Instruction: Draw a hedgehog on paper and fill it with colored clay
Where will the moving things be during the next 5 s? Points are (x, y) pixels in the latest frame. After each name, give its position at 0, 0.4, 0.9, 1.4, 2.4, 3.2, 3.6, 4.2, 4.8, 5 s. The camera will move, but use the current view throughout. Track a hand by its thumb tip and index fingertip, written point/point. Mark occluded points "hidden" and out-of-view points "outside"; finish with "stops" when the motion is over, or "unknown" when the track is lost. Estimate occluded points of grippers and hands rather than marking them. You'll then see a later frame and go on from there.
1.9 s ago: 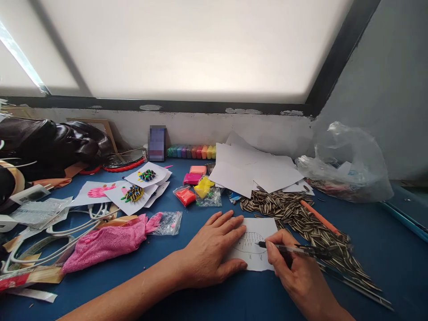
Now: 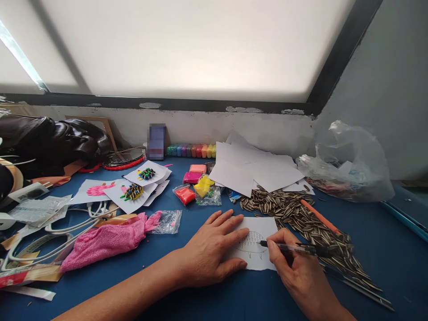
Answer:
black and clear pen: (296, 248) (295, 249) (301, 245) (307, 254) (294, 252) (299, 250) (298, 250) (299, 251) (306, 251) (306, 251)
right hand: (269, 240)/(270, 253) (269, 240)/(272, 255) (274, 237)/(278, 254) (281, 242)/(283, 257) (269, 243)/(271, 254) (273, 241)/(275, 255) (274, 240)/(275, 254) (273, 241)/(276, 257) (280, 242)/(281, 257) (278, 241)/(280, 255)

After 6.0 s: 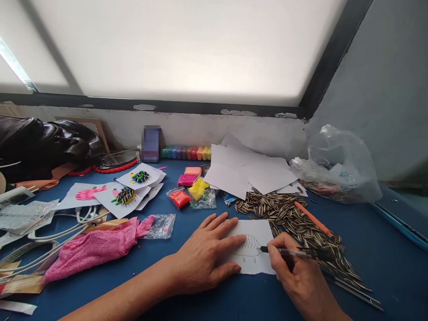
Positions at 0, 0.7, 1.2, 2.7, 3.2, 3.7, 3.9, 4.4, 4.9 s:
black and clear pen: (294, 252) (297, 253) (299, 253) (304, 252) (287, 258) (275, 257) stops
right hand: (268, 244)/(271, 259) (271, 245)/(273, 260) (273, 243)/(275, 260) (276, 242)/(279, 259) (260, 248)/(261, 262) (250, 249)/(251, 260) (250, 250)/(250, 261) (250, 252)/(252, 262) (250, 252)/(253, 265)

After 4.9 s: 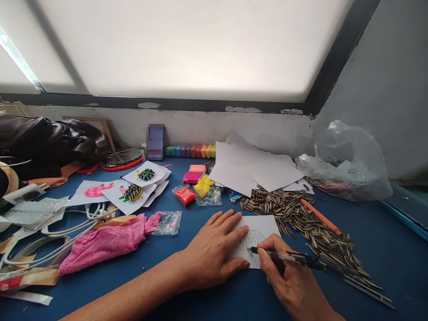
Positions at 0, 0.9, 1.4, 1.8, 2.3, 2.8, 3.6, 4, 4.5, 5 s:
black and clear pen: (284, 257) (286, 255) (287, 255) (286, 256) (293, 254) (290, 254) stops
right hand: (259, 249)/(261, 262) (261, 248)/(262, 257) (262, 249)/(262, 258) (261, 249)/(263, 260) (268, 245)/(269, 257) (264, 246)/(264, 256) (266, 247)/(266, 259) stops

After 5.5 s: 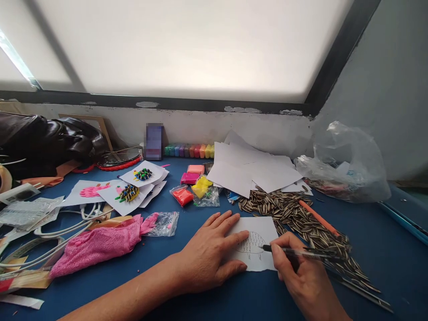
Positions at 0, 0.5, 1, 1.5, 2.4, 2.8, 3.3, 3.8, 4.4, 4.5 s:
black and clear pen: (299, 252) (292, 254) (291, 255) (291, 255) (291, 256) (292, 256) (292, 258) (297, 254) stops
right hand: (271, 243)/(272, 258) (265, 248)/(266, 258) (265, 247)/(267, 259) (266, 247)/(266, 259) (267, 249)/(268, 263) (267, 249)/(269, 264) (267, 249)/(269, 267) (269, 243)/(273, 259) stops

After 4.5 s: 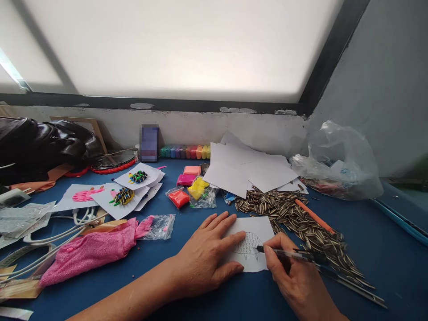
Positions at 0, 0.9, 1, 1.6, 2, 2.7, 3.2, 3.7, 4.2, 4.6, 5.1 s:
black and clear pen: (290, 253) (294, 255) (294, 256) (290, 255) (292, 255) (300, 250) (296, 253) (295, 253) (293, 252) (293, 252) (296, 252)
right hand: (264, 245)/(266, 260) (268, 246)/(273, 266) (267, 246)/(272, 266) (264, 246)/(269, 264) (265, 246)/(270, 263) (271, 242)/(273, 260) (268, 244)/(271, 259) (266, 243)/(270, 258) (268, 244)/(271, 259) stops

